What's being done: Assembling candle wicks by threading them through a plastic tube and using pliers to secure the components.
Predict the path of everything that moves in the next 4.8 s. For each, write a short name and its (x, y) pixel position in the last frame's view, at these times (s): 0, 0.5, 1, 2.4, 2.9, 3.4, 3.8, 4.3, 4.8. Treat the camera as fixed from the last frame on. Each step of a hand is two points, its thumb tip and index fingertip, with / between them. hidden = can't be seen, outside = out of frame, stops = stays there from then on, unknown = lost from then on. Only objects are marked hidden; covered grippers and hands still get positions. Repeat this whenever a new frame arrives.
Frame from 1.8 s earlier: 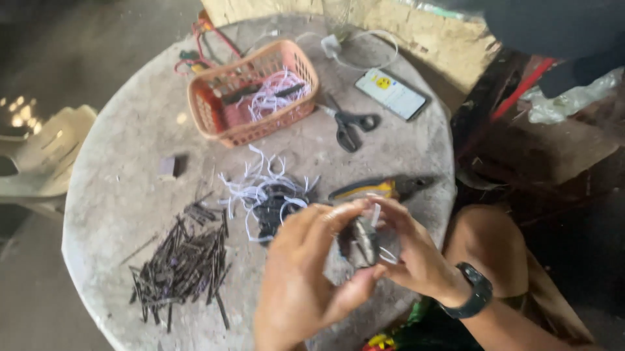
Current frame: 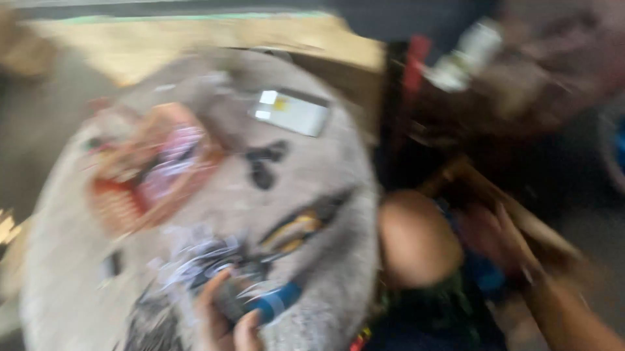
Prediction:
dark round rubber cap with white cord loop: (228, 297) (235, 295) (242, 292) (224, 310) (212, 314) (208, 318) (212, 316) (207, 320) (214, 315)
blue plastic tube: (273, 303) (281, 303) (290, 302) (220, 333) (205, 334) (205, 336) (224, 319) (234, 310) (245, 302)
smartphone with lit screen: (290, 112) (290, 112) (290, 112) (295, 128) (300, 123) (314, 141) (318, 151) (326, 161) (326, 161)
right hand: (497, 186)/(462, 187) (619, 211)/(528, 190) (467, 305)/(459, 307) (304, 143)/(307, 104) (297, 145)/(296, 101) (305, 160)/(315, 111) (311, 174)/(326, 124) (343, 170)/(343, 143) (344, 175)/(347, 149)

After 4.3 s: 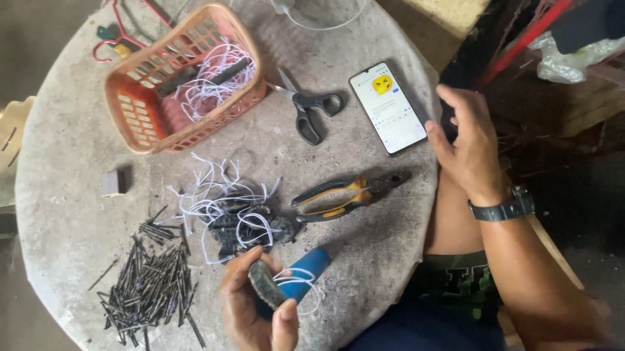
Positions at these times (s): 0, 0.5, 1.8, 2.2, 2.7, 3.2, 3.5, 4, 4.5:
dark round rubber cap with white cord loop: (266, 285) (273, 279) (271, 287) (254, 309) outside outside outside (280, 345) (303, 304)
blue plastic tube: (299, 276) (310, 267) (313, 268) (294, 301) (298, 304) (291, 311) (305, 301) (303, 305) (319, 279)
left hand: (287, 303)/(256, 253) (293, 294)/(262, 249) (293, 309)/(246, 269) (281, 337)/(239, 268) outside/(199, 344) outside outside/(240, 341) outside/(271, 307) (330, 318)/(295, 272)
right hand: (426, 123)/(437, 88) (429, 129)/(435, 97) (504, 237)/(501, 203) (318, 306)/(296, 242) (305, 331)/(283, 283) (300, 336)/(308, 319) (306, 332)/(320, 310) (314, 336)/(304, 308) (329, 309)/(316, 265)

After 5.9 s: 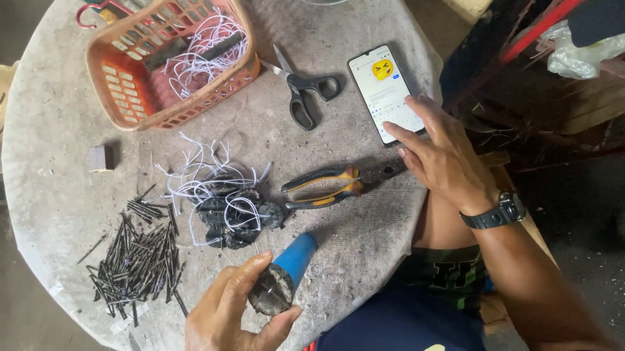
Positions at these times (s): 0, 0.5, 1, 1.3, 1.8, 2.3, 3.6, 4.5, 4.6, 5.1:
right hand: (406, 150)/(389, 125) (402, 143)/(391, 117) (416, 133)/(416, 108) (411, 136)/(413, 111) (406, 137)/(407, 107) (422, 134)/(423, 106) (407, 155)/(403, 128) (405, 152)/(405, 116) (405, 152)/(403, 118) (405, 151)/(409, 111)

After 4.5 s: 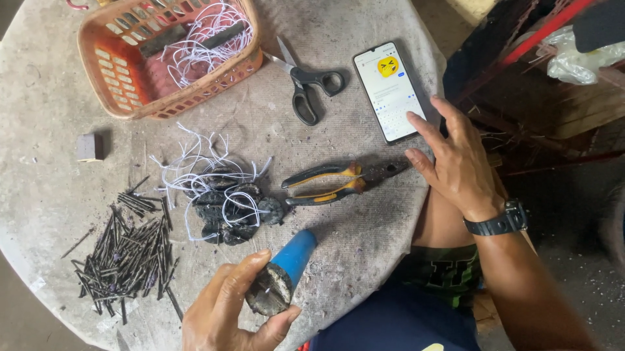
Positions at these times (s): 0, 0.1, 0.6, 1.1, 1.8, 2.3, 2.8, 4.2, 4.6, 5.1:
dark round rubber cap with white cord loop: (269, 290) (269, 289) (268, 289) (265, 290) (261, 292) (263, 291) (263, 295) (255, 295) (267, 290) (273, 291)
blue plastic tube: (294, 255) (294, 255) (293, 255) (291, 256) (289, 256) (290, 256) (290, 261) (286, 295) (296, 310) (303, 299)
left hand: (299, 309)/(261, 257) (299, 308)/(262, 256) (297, 309)/(262, 256) (295, 310)/(259, 257) (291, 313)/(255, 259) (293, 312)/(257, 258) (293, 315)/(258, 260) (287, 322)/(251, 262) (293, 320)/(260, 254) (299, 330)/(271, 273)
right hand: (408, 151)/(411, 114) (408, 151)/(408, 117) (408, 150)/(414, 110) (395, 154)/(388, 121) (427, 124)/(432, 86) (413, 126)/(415, 92) (409, 136)/(428, 87) (410, 204)/(412, 160) (300, 311)/(289, 250) (290, 297)/(284, 267)

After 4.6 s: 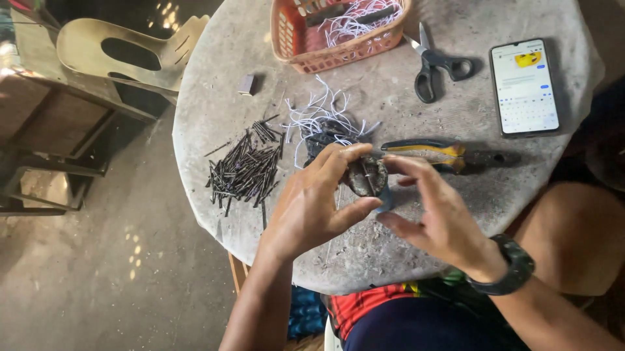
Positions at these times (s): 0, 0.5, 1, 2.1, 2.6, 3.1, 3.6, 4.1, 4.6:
dark round rubber cap with white cord loop: (366, 175) (366, 186) (371, 151) (467, 69) (467, 63) (466, 69) (452, 68) (386, 129) (364, 211)
blue plastic tube: (383, 199) (388, 202) (382, 186) (406, 133) (404, 131) (401, 138) (399, 138) (358, 173) (333, 226)
left hand: (380, 203)/(370, 148) (382, 211)/(374, 163) (357, 212)/(320, 148) (357, 193)/(364, 173) (338, 188)/(353, 180) (337, 193)/(348, 181) (360, 205)/(356, 204) (333, 198)/(324, 198) (309, 220)/(303, 224)
right hand: (378, 220)/(390, 161) (370, 212)/(380, 174) (372, 184)/(379, 150) (455, 104)/(470, 70) (452, 104)/(473, 66) (448, 115)/(475, 72) (446, 104)/(455, 73) (393, 146)/(373, 129) (372, 204)/(353, 162)

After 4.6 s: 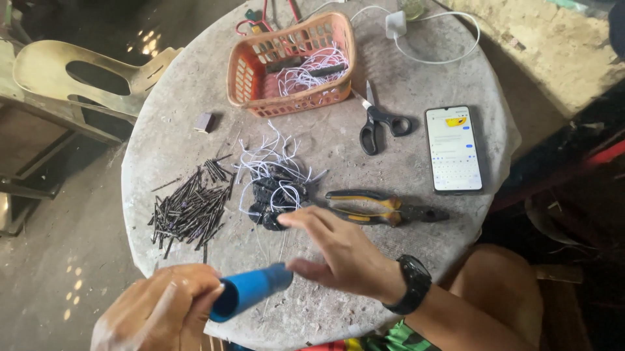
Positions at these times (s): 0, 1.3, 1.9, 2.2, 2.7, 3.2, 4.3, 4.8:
blue plastic tube: (248, 291) (265, 284) (265, 280) (265, 276) (265, 273) (263, 278) (266, 272) (266, 273)
left hand: (220, 284)/(214, 289) (241, 275)/(233, 278) (244, 269)/(236, 272) (245, 268)/(237, 267) (246, 264)/(237, 262) (246, 268)/(237, 268) (248, 257)/(245, 260) (246, 259)/(243, 261)
right hand: (292, 267)/(284, 218) (285, 292)/(275, 256) (285, 288)/(275, 254) (284, 287)/(275, 253) (282, 286)/(273, 251) (281, 286)/(272, 253) (287, 282)/(279, 251) (287, 281)/(279, 250)

